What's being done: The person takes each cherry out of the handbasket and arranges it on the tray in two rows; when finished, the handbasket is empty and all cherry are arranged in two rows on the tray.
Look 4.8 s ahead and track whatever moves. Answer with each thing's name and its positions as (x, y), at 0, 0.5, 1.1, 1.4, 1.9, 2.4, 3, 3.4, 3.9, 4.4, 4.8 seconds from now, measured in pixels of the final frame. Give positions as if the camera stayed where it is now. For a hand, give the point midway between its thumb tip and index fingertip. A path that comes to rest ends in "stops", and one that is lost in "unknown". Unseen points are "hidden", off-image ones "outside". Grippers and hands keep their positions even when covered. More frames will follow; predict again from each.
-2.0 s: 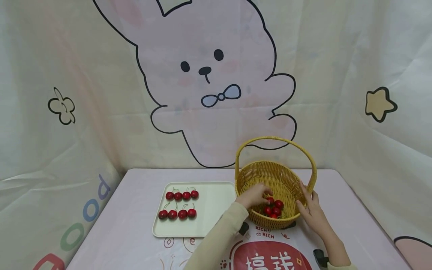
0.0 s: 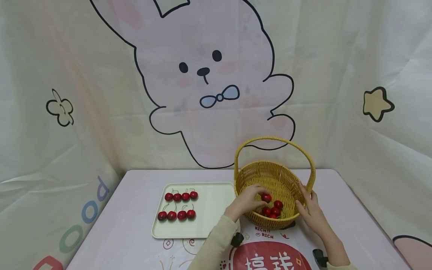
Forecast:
red cherry: (267, 198) (259, 198) (237, 194) (228, 192) (213, 191) (206, 192) (202, 195) stops
left hand: (273, 200) (264, 200) (243, 195) (234, 193) (218, 193) (210, 194) (206, 196) (206, 196) (206, 196) (209, 193) (219, 191)

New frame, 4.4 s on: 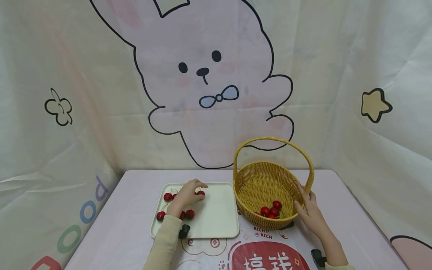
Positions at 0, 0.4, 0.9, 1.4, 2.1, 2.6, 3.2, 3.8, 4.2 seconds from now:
left hand: (209, 193) (218, 192) (236, 197) (253, 200) (259, 209) (259, 211) stops

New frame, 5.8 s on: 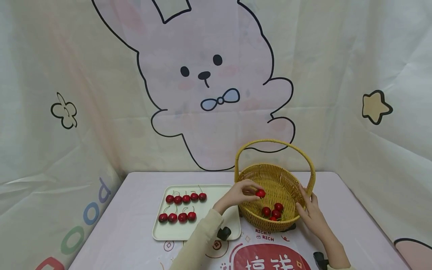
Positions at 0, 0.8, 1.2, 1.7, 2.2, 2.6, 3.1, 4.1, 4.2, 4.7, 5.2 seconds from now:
red cherry: (260, 194) (246, 191) (236, 194) (226, 198) (217, 200) (211, 203) (206, 207) (202, 213) stops
left hand: (264, 195) (253, 192) (244, 195) (234, 198) (223, 200) (215, 203) (210, 207) (208, 215) stops

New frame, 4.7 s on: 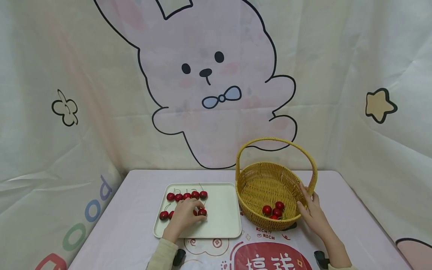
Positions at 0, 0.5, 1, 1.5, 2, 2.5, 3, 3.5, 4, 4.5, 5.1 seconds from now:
left hand: (208, 215) (207, 215) (209, 213) (217, 211) (236, 210) (254, 205) (263, 205) (268, 208) (271, 211) (272, 214) (275, 206)

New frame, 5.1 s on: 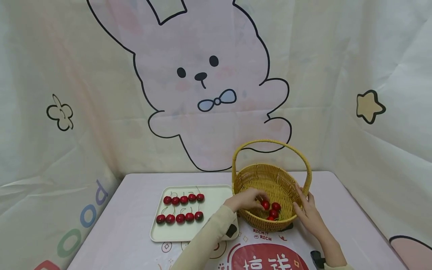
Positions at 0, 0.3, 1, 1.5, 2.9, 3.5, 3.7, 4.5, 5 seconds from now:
red cherry: (265, 205) (265, 201) (261, 200) (253, 201) (224, 198) (214, 194) (212, 193) (210, 193) (209, 195)
left hand: (271, 207) (272, 204) (267, 203) (260, 204) (228, 199) (218, 196) (216, 194) (215, 195) (214, 197)

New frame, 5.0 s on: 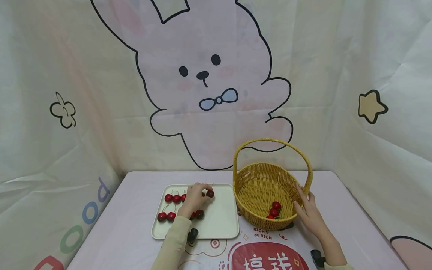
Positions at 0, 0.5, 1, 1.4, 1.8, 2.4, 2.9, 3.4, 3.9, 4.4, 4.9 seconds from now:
left hand: (215, 195) (215, 198) (215, 197) (215, 195) (222, 191) (246, 192) (265, 199) (276, 203) (280, 204) (282, 206) (282, 208)

